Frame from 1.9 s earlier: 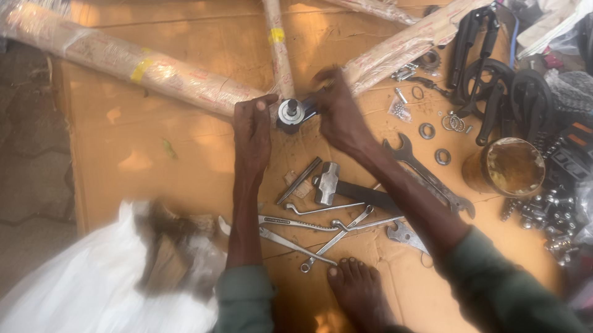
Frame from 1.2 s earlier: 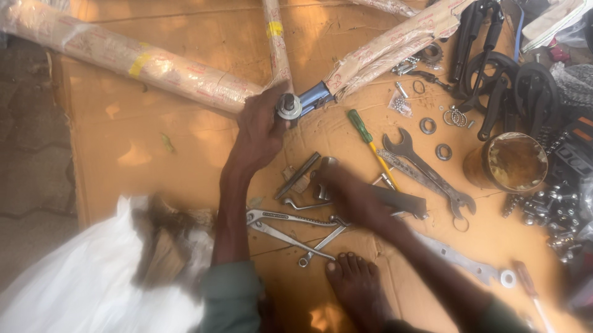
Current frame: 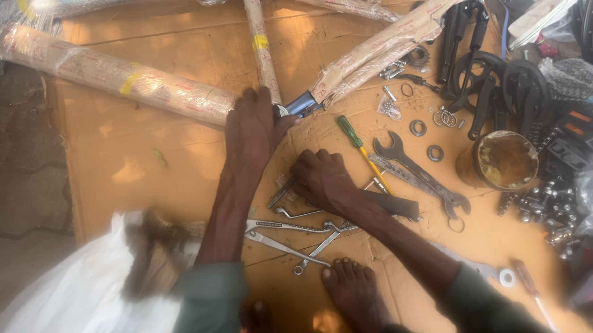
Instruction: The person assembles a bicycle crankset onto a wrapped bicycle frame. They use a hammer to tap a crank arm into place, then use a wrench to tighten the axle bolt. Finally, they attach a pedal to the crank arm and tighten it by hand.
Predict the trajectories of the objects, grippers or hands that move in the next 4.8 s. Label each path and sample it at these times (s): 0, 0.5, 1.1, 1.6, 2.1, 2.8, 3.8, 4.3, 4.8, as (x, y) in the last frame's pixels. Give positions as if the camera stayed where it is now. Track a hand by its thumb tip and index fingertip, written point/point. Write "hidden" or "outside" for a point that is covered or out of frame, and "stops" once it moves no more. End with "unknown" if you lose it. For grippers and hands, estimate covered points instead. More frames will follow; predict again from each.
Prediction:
steel hammer with dark handle: (372, 200) (372, 200) (372, 200) (372, 200) (372, 200) (372, 200) (340, 194) (399, 230) (349, 210)
steel punch chisel: (286, 188) (285, 190) (285, 190) (285, 190) (285, 190) (331, 148) (303, 154) (304, 158) (300, 160)
left hand: (290, 125)/(266, 103) (284, 136)/(282, 113) (286, 133)/(267, 108) (266, 141)/(284, 105) (283, 136)/(275, 117) (336, 165)/(341, 136) (311, 156)/(311, 149) (306, 158)/(307, 152) (301, 163)/(304, 156)
right hand: (297, 189)/(295, 175) (296, 188)/(289, 176) (294, 189)/(290, 176) (293, 188)/(290, 176) (296, 189)/(289, 175) (342, 156)/(343, 143) (331, 204)/(338, 179) (376, 209)/(375, 198) (352, 213)/(354, 200)

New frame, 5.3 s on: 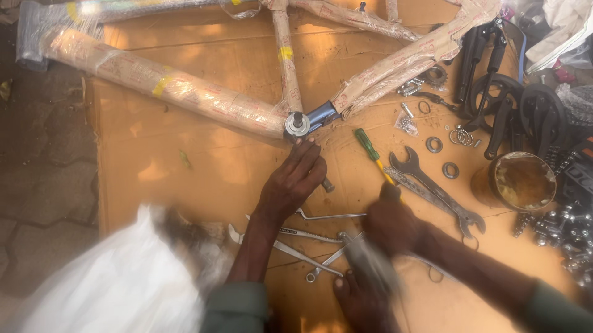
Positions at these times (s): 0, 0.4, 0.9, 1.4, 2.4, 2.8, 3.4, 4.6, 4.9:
steel hammer with dark handle: (380, 245) (360, 213) (376, 230) (362, 248) (349, 211) (344, 188) (360, 232) (352, 192) (360, 196)
steel punch chisel: (315, 166) (312, 163) (312, 166) (307, 166) (304, 165) (304, 154) (301, 164) (269, 151) (315, 192)
left hand: (315, 169)/(318, 162) (309, 168)/(314, 158) (313, 167)/(314, 159) (309, 169)/(311, 164) (305, 168)/(308, 162) (303, 161)/(307, 154) (302, 167)/(304, 162) (270, 130)/(267, 148) (284, 148)/(258, 144)
right hand: (361, 229)/(364, 226) (352, 216)/(358, 209) (361, 231)/(365, 216) (354, 243)/(352, 236) (350, 217)/(363, 220) (350, 200)/(353, 197) (350, 236)/(352, 221) (343, 203)/(345, 190) (386, 161)/(384, 154)

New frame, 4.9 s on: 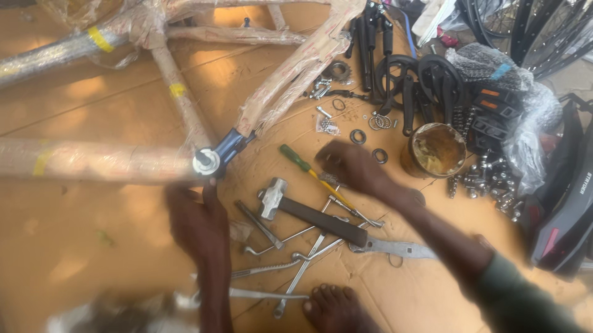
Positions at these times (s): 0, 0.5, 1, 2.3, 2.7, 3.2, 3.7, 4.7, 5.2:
black crank arm: hidden hidden (447, 113) (468, 64) (348, 130) (261, 162) (257, 171) (251, 164) (252, 164)
silver cotter pin: (323, 112) (323, 112) (323, 112) (323, 112) (323, 112) (323, 112) (323, 112) (292, 189) (286, 185)
left hand: (221, 183)/(193, 187) (212, 189)/(177, 164) (203, 194)/(186, 172) (218, 183)/(182, 153) (219, 172)/(192, 142) (192, 150)/(206, 149) (204, 153)/(206, 152) (286, 185)/(288, 182) (282, 177)/(285, 176)
right hand: (326, 163)/(322, 156) (385, 69)/(397, 72) (437, 85)/(443, 88) (465, 39)/(490, 23) (318, 126)/(301, 103) (213, 160)/(218, 153) (340, 99)/(338, 95) (298, 187)/(301, 186) (300, 174)/(293, 165)

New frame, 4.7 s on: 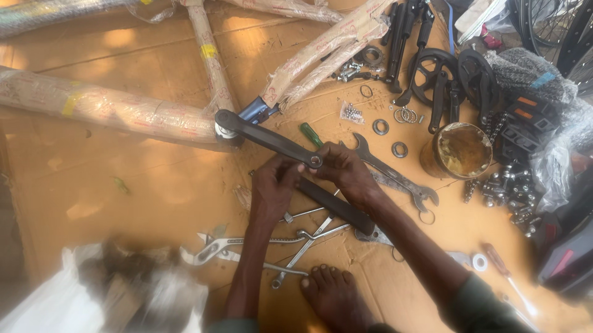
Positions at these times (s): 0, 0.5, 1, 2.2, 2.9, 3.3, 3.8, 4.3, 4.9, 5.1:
steel hammer with dark handle: (317, 194) (317, 194) (317, 194) (317, 194) (317, 194) (317, 194) (317, 194) (323, 195) (315, 145) (285, 135)
black crank arm: (269, 139) (270, 139) (269, 139) (276, 143) (281, 140) (281, 140) (283, 136) (273, 146) (260, 150) (261, 150)
silver cotter pin: (306, 168) (300, 164) (301, 167) (282, 91) (247, 108) (247, 106) (242, 110) (245, 115) stops
left hand: (300, 166)/(302, 163) (297, 156)/(300, 156) (295, 157)/(299, 156) (250, 123)/(263, 130) (255, 123)/(265, 125) (254, 124)/(264, 127) (256, 123)/(266, 130) (262, 137)/(281, 144) (246, 144)/(278, 158) (248, 145)/(278, 158)
right hand: (311, 168)/(315, 168) (315, 157)/(309, 147) (310, 165)/(299, 157) (283, 96)/(279, 87) (244, 106)/(244, 111) (252, 100)/(250, 103) (250, 118)/(244, 113) (324, 205)/(327, 186) (304, 168)/(311, 152) (277, 153)/(286, 142)

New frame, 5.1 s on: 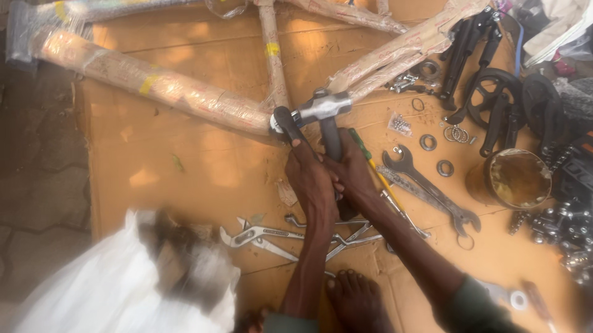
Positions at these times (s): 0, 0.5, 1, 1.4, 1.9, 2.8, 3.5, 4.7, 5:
steel hammer with dark handle: (331, 137) (508, 127) (492, 106) (322, 139) (347, 192) (348, 204) stops
black crank arm: (304, 148) (308, 154) (305, 154) (298, 155) (293, 158) (243, 162) (251, 83) (258, 80) (257, 79)
small cotter pin nut: hidden hidden hidden hidden hidden hidden (333, 126) (284, 109) (285, 108)
left hand: (292, 142)/(318, 159) (296, 144)/(323, 162) (293, 142)/(320, 161) (287, 143)/(317, 158) (317, 161)/(292, 152) (223, 175)/(224, 185) (257, 45)/(233, 54) (250, 57)/(266, 81) (250, 57)/(267, 81)
right hand: (317, 154)/(327, 144) (482, 109)/(518, 120) (459, 129)/(465, 129) (319, 158)/(330, 146) (342, 213)/(344, 194) (389, 158)/(394, 154) (337, 133)/(333, 123) (284, 98)/(290, 120) (306, 75)/(294, 86)

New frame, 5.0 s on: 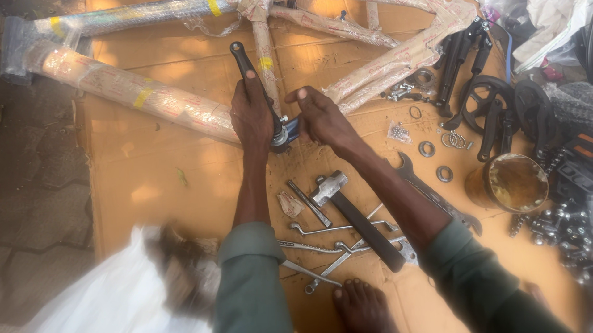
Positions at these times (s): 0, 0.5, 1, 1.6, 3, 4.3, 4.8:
silver offset ring spanner: (368, 247) (368, 247) (368, 247) (368, 247) (368, 247) (390, 153) (307, 154)
left hand: (250, 70)/(265, 92) (250, 68)/(265, 93) (251, 67)/(260, 94) (251, 68)/(261, 97) (245, 68)/(257, 83) (265, 76)/(268, 89) (267, 78)/(267, 88)
right hand: (305, 86)/(293, 97) (306, 90)/(300, 93) (302, 92)/(295, 92) (289, 103)/(285, 111) (353, 223)/(358, 195) (383, 189)/(371, 169) (309, 179)/(306, 152)

